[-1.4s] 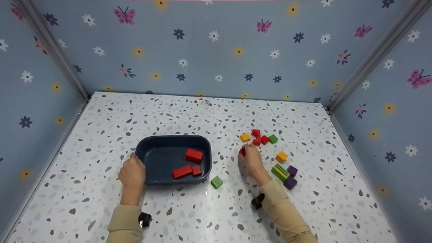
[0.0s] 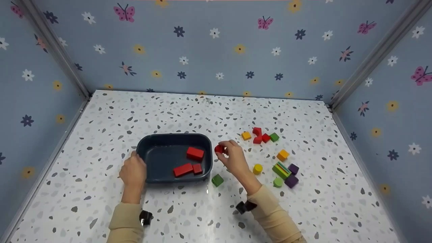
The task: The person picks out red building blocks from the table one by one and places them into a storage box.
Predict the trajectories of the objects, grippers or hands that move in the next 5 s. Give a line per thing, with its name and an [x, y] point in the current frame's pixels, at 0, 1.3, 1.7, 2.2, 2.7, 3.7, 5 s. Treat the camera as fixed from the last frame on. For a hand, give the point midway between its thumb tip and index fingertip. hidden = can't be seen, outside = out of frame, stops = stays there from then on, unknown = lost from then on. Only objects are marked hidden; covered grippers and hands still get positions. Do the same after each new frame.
red cylinder block: [219, 149] [190, 156] [184, 156] [180, 158] [179, 160] hidden [183, 160]
right hand: [213, 146] [183, 152] [179, 152] [175, 153] [175, 157] [179, 157] [188, 152]

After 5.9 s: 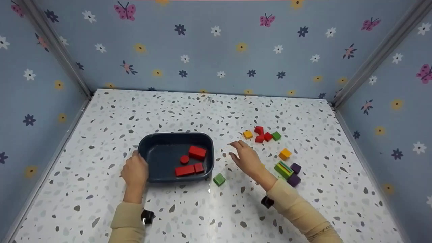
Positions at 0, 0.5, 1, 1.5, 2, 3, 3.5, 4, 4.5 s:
right hand: [225, 146] [243, 140] [252, 134] [253, 131] [253, 129] [254, 132] stops

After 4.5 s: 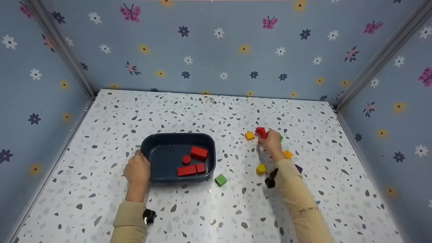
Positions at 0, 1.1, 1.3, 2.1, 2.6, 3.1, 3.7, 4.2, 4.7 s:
red arch block: [262, 134] [243, 136] [238, 138] [217, 138] [199, 139] [186, 144] [176, 151] [174, 153] [172, 156]
right hand: [258, 135] [238, 138] [234, 139] [213, 139] [196, 140] [183, 146] [173, 153] [172, 156] [171, 159]

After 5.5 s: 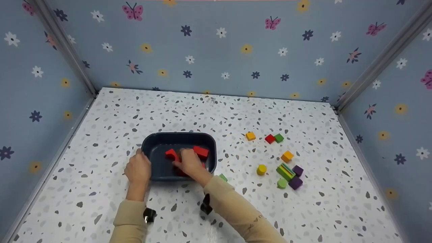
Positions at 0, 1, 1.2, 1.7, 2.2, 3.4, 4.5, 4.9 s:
right hand: [172, 157] [187, 153] [193, 153] [216, 151] [237, 149] [263, 142] [264, 139] [264, 139]

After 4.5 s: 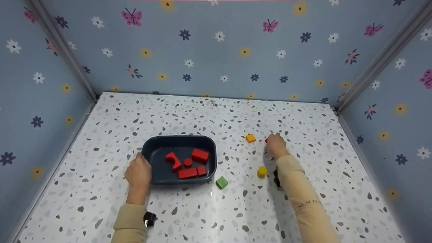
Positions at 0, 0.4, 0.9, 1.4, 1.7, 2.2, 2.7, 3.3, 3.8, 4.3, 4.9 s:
red cube block: [267, 141] [266, 142] [266, 143] [266, 145] [266, 145] [263, 144] [253, 144] [243, 146] [233, 150] [221, 152] [208, 155]
right hand: [265, 141] [265, 141] [265, 141] [264, 143] [262, 143] [258, 142] [249, 143] [239, 144] [229, 148] [217, 149] [203, 151]

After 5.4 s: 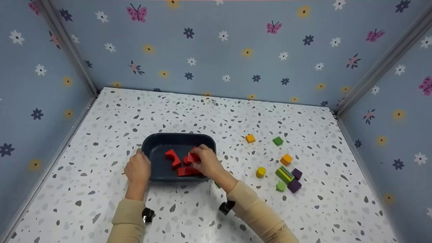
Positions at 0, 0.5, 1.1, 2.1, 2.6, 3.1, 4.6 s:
red cube block: [192, 157] [179, 163] [170, 167] [167, 170] stops
right hand: [188, 154] [176, 160] [165, 164] [164, 166] [165, 166] [163, 166] [195, 154]

